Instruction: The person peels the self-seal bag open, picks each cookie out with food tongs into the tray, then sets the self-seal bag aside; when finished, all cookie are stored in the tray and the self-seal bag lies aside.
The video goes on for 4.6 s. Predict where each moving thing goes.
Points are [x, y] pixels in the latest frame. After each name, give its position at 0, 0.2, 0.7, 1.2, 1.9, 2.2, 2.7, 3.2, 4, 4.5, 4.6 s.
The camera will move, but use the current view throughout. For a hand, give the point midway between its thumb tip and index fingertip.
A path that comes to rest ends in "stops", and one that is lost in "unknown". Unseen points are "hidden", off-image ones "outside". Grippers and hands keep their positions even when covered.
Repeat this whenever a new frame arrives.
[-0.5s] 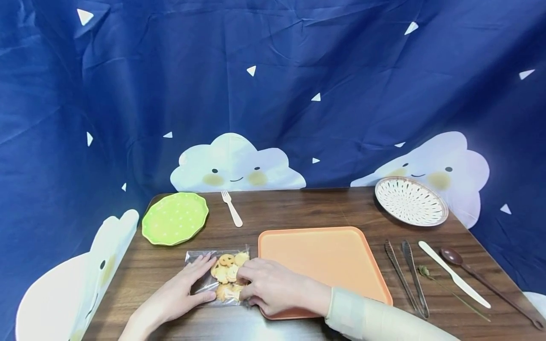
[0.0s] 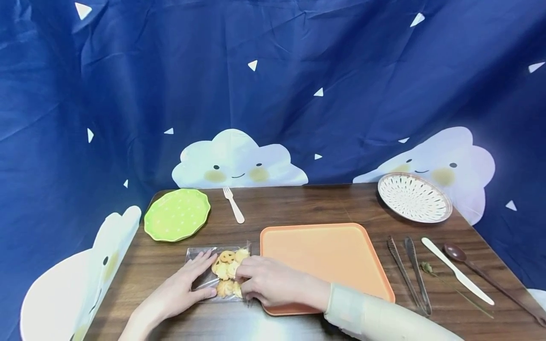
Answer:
right hand: [253, 295] [253, 293] [260, 293] [252, 274] [260, 273] [261, 273] [260, 274] [260, 273] [258, 271] [263, 262] [272, 253]

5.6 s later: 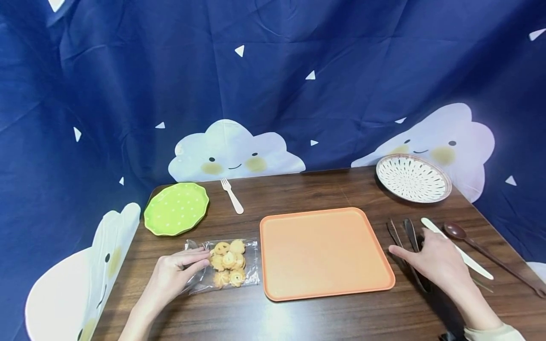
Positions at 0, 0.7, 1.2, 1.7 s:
metal food tongs: [408, 249] [408, 245] [408, 237] [360, 209]
right hand: [409, 242] [413, 248] [412, 240] [364, 215]

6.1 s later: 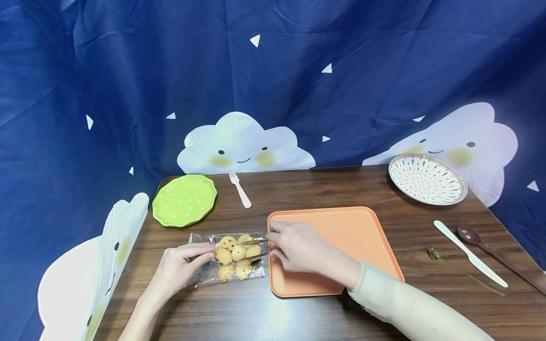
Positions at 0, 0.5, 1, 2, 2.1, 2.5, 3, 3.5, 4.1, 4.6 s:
metal food tongs: [267, 246] [286, 238] [306, 229] [313, 224] [315, 222] [329, 222] [329, 222] [321, 222] [269, 246] [260, 247]
round golden cookie: [253, 251] [269, 241] [289, 227] [306, 215] [306, 214] [308, 217] stops
right hand: [279, 249] [293, 239] [312, 228] [321, 228] [323, 225] [336, 221] [337, 222] [328, 223] [281, 246] [276, 249]

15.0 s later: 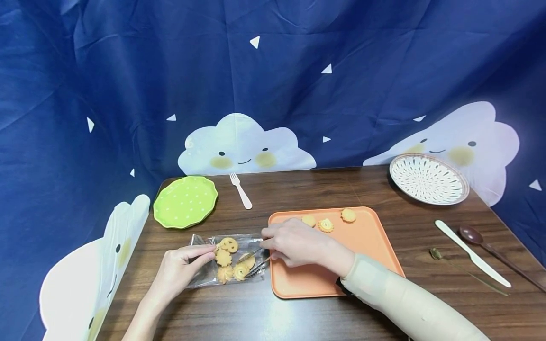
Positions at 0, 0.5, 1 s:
metal food tongs: [261, 253] [264, 250] [297, 237]
swirled golden cookie: [241, 271] [242, 265] [270, 248]
right hand: [274, 252] [279, 248] [308, 236]

